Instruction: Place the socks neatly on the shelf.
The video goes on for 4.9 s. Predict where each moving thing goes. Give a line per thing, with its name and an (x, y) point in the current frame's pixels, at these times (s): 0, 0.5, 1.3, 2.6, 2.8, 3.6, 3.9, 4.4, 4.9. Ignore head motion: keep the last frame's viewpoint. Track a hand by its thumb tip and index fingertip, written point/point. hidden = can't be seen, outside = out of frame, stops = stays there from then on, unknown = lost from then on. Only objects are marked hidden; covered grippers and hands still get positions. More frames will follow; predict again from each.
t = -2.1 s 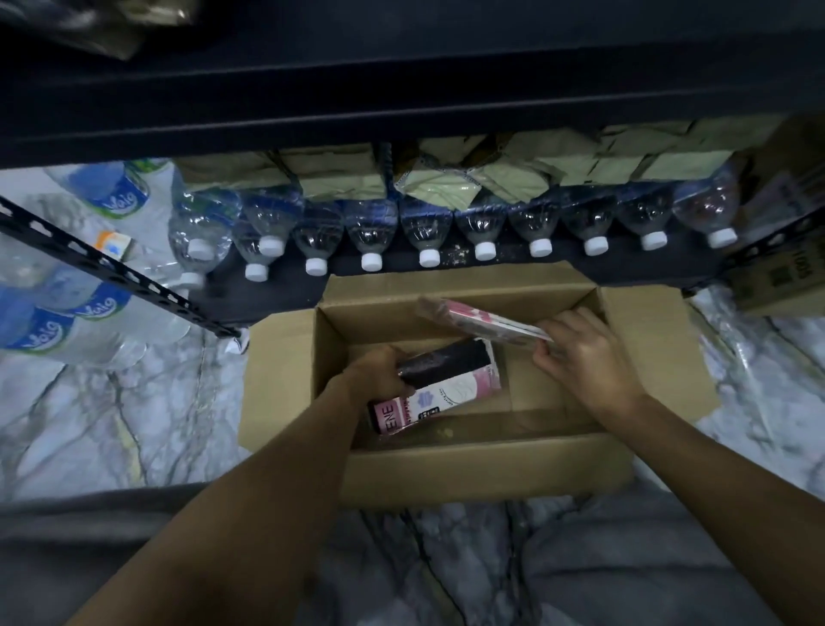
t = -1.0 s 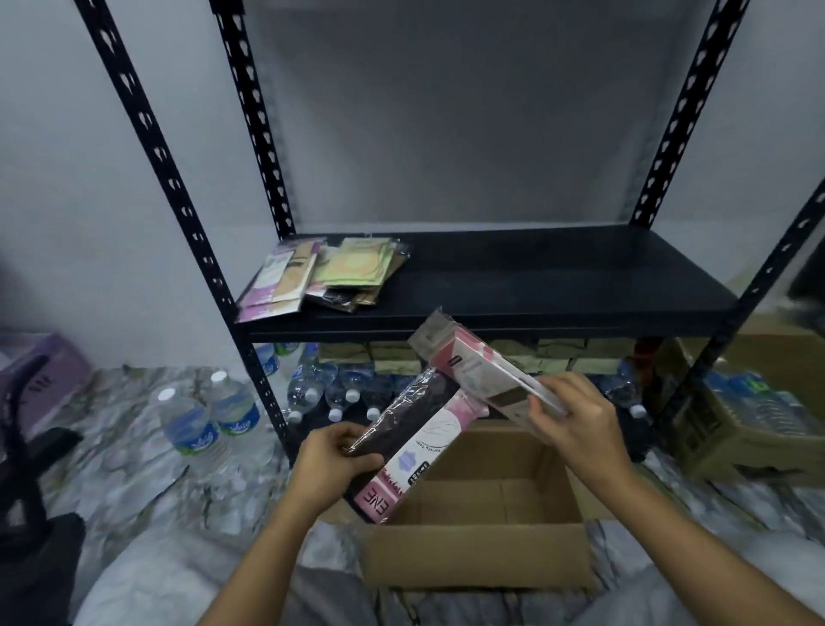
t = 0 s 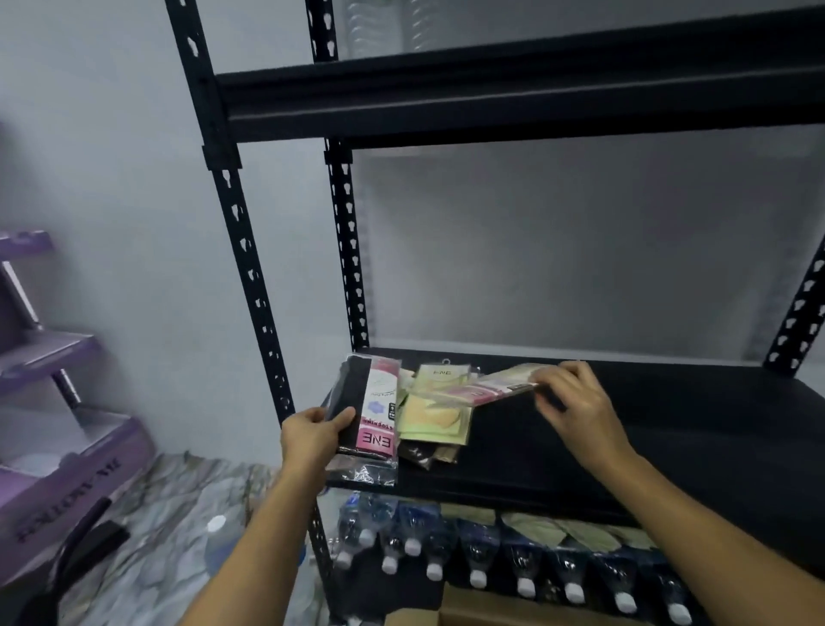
beige socks pack with pink label: (487, 386) (440, 399) (432, 399) (432, 399) (432, 399) (430, 397) (433, 398) (444, 398) (507, 460)
black socks pack with pink label: (366, 413) (374, 399) (372, 390) (360, 399) stops
left hand: (354, 411)/(343, 418) (357, 394)/(345, 398) (371, 403)/(359, 389) (393, 466)/(369, 433) (372, 476)/(352, 444) (343, 479)/(324, 451) (349, 472)/(333, 448) (368, 457)/(353, 436) (430, 411)/(419, 375)
right hand: (541, 400)/(534, 379) (473, 402)/(463, 386) (495, 404)/(472, 384) (495, 463)/(501, 444) (476, 435)/(482, 432) (443, 416)/(452, 414) (450, 411)/(456, 410) (473, 401)/(480, 396) (561, 425)/(552, 410)

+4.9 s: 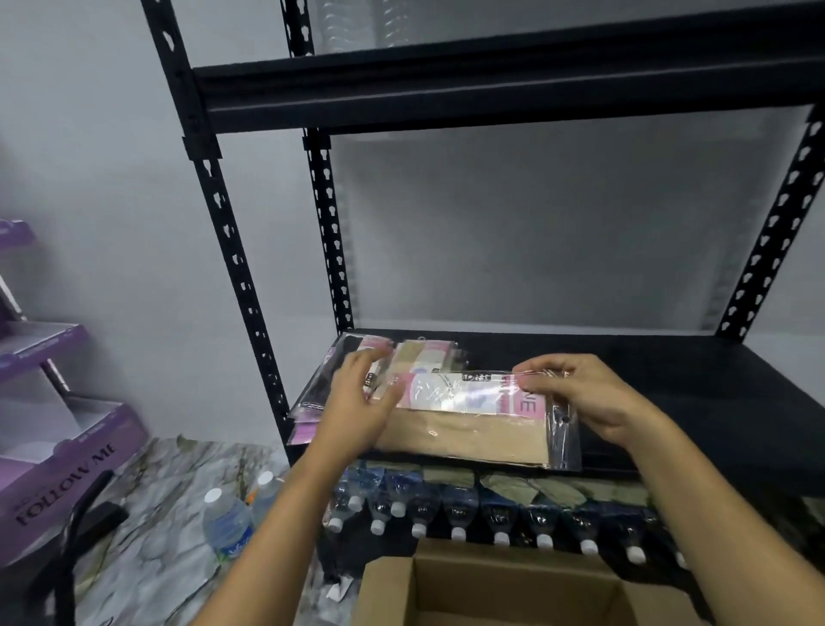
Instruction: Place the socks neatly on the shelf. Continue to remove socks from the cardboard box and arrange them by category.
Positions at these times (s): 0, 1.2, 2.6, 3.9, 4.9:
beige socks pack with pink label: (470, 417) (577, 407) (736, 401) stops
black socks pack with pink label: (333, 374) (333, 374) (333, 374) (352, 374) (336, 386)
left hand: (404, 379)/(395, 348) (551, 430)/(550, 431) (561, 442)/(563, 427) (338, 397)/(334, 387) (294, 415)/(280, 410)
right hand: (519, 386)/(513, 374) (600, 439)/(608, 420) (779, 406)/(791, 411) (411, 382)/(417, 378) (379, 381)/(383, 377)

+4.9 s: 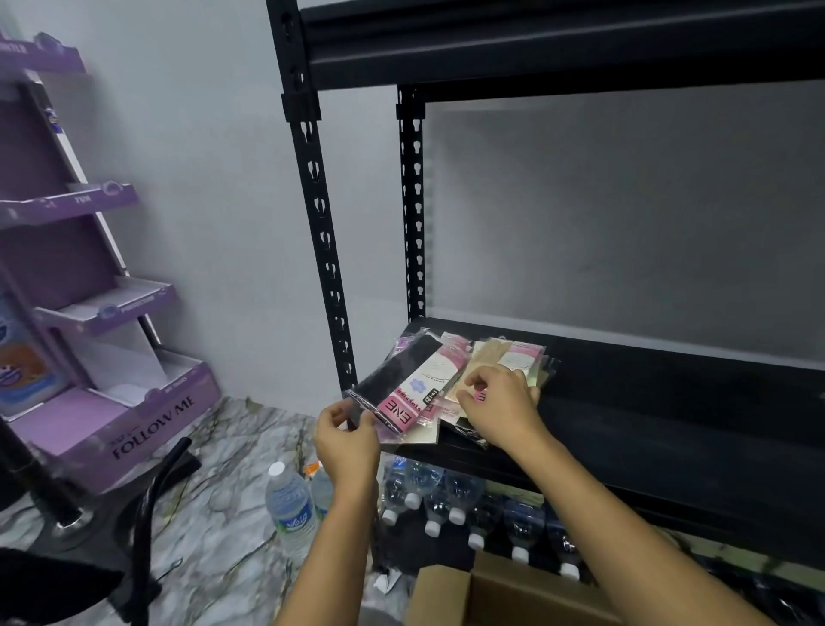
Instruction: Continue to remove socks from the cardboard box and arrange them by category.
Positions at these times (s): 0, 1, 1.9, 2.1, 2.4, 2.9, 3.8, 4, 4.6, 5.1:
black socks pack with pink label: (410, 382) (491, 429) (661, 451) (678, 449) (730, 452) (788, 452) stops
beige socks pack with pink label: (505, 364) (505, 364) (505, 364) (505, 364) (505, 364) (505, 364) (505, 364) (505, 364) (498, 376) (506, 383)
left hand: (366, 410)/(353, 403) (450, 303)/(474, 295) (639, 476)/(629, 463) (658, 468)/(651, 457) (713, 470)/(709, 461) (657, 484)/(646, 458) (547, 450)/(548, 430) (511, 433)/(509, 412) (449, 428)/(444, 412) (459, 410)/(455, 390)
right hand: (461, 385)/(464, 381) (532, 367)/(502, 382) (708, 442)/(713, 421) (738, 464)/(736, 446) (789, 499)/(791, 493) outside (680, 424)/(686, 412) (597, 416)/(602, 400) (507, 411)/(516, 405) (550, 384)/(542, 377)

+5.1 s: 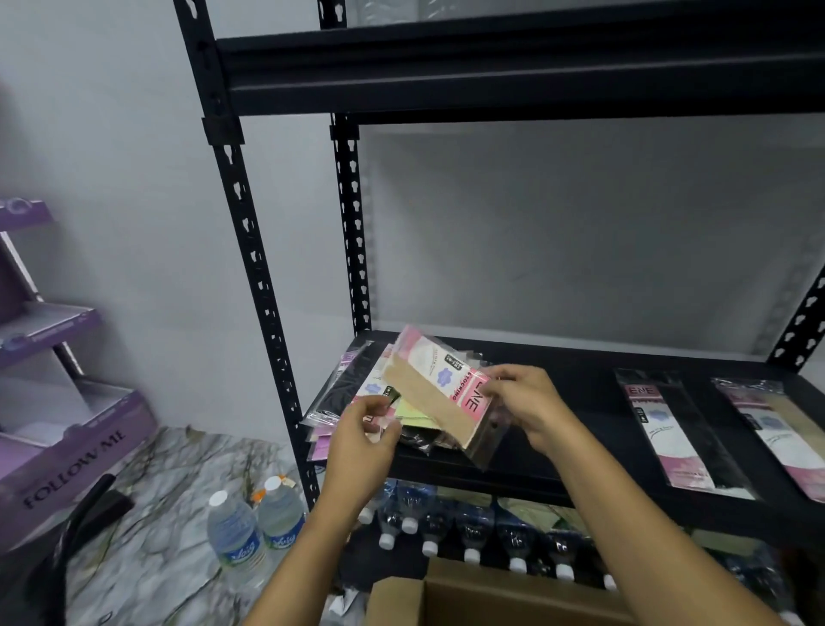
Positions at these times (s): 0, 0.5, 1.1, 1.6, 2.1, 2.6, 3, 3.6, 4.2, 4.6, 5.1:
beige socks pack with pink label: (441, 390) (480, 448) (520, 413) (613, 411) (811, 434) (809, 441) (801, 440) (814, 442) stops
green pack of peach liner socks: (415, 410) (415, 410) (415, 410) (415, 410) (415, 410) (415, 410) (415, 410) (415, 410) (432, 386) (436, 388) (450, 383)
left hand: (398, 419)/(393, 400) (442, 424)/(446, 428) (480, 424)/(484, 425) (512, 443)/(504, 427) (539, 459)/(529, 437) (517, 463)/(517, 447) (518, 455)/(519, 443) (464, 417)/(461, 404) (410, 406)/(400, 389) (422, 407)/(396, 390) (430, 405)/(405, 390)
right hand: (481, 387)/(474, 381) (522, 384)/(511, 372) (549, 460)/(548, 452) (644, 457)/(635, 445) outside outside outside (554, 392)/(555, 387) (454, 395)/(467, 393) (450, 402)/(465, 399) (475, 399)/(481, 389)

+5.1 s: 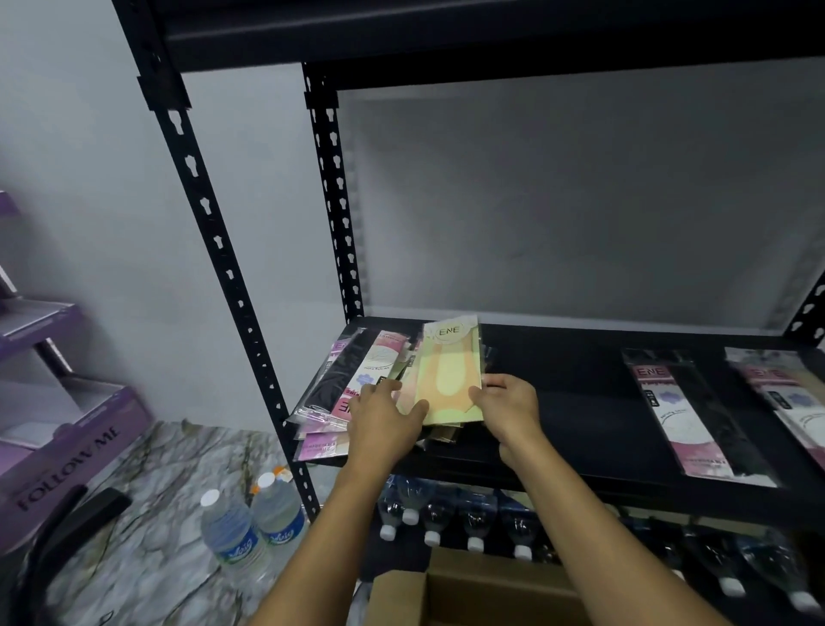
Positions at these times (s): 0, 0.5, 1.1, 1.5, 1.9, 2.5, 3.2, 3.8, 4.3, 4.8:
black socks pack with pink label: (353, 378) (353, 378) (353, 378) (353, 378) (353, 378) (353, 378) (353, 378) (358, 375) (405, 386) (476, 401)
green pack of peach liner socks: (446, 372) (510, 353) (589, 382) (581, 400) (587, 405) (594, 406) stops
left hand: (425, 398)/(398, 382) (474, 398)/(469, 391) (543, 428)/(535, 407) (525, 440)/(518, 421) (520, 446)/(517, 426) (441, 415)/(438, 397) (332, 413)/(316, 398) (333, 418)/(310, 398) (337, 382)/(327, 360) (433, 361)/(402, 342)
right hand: (473, 389)/(479, 378) (541, 404)/(549, 389) (630, 412)/(632, 407) (618, 416)/(614, 412) (629, 425)/(632, 431) (513, 394)/(510, 397) (372, 384)/(380, 389) (361, 386)/(377, 377) (416, 376)/(416, 361) (513, 414)/(519, 382)

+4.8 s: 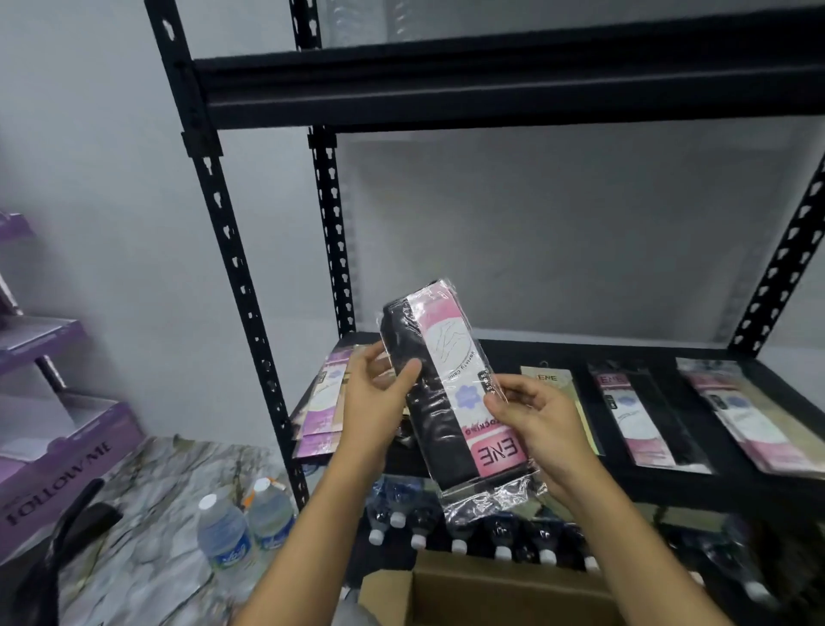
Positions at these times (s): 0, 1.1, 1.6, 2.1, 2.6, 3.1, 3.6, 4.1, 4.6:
black socks pack with pink label: (454, 398) (488, 375) (515, 367) (502, 396) (494, 409) (551, 408) (648, 401) (647, 417) (647, 415)
left hand: (416, 361)/(391, 347) (462, 408)/(435, 388) (405, 408)/(373, 368) (480, 402)/(467, 358) (478, 420)/(452, 380) (538, 424)/(508, 382) (552, 448)/(535, 408) (535, 448)/(523, 418) (439, 404)/(432, 383)
right hand: (481, 403)/(486, 378) (506, 404)/(505, 406) (538, 386)/(531, 377) (533, 383)/(526, 368) (521, 434)/(527, 412) (582, 432)/(587, 414) (678, 405)/(678, 399) (674, 411)/(683, 412) (540, 395)/(541, 391)

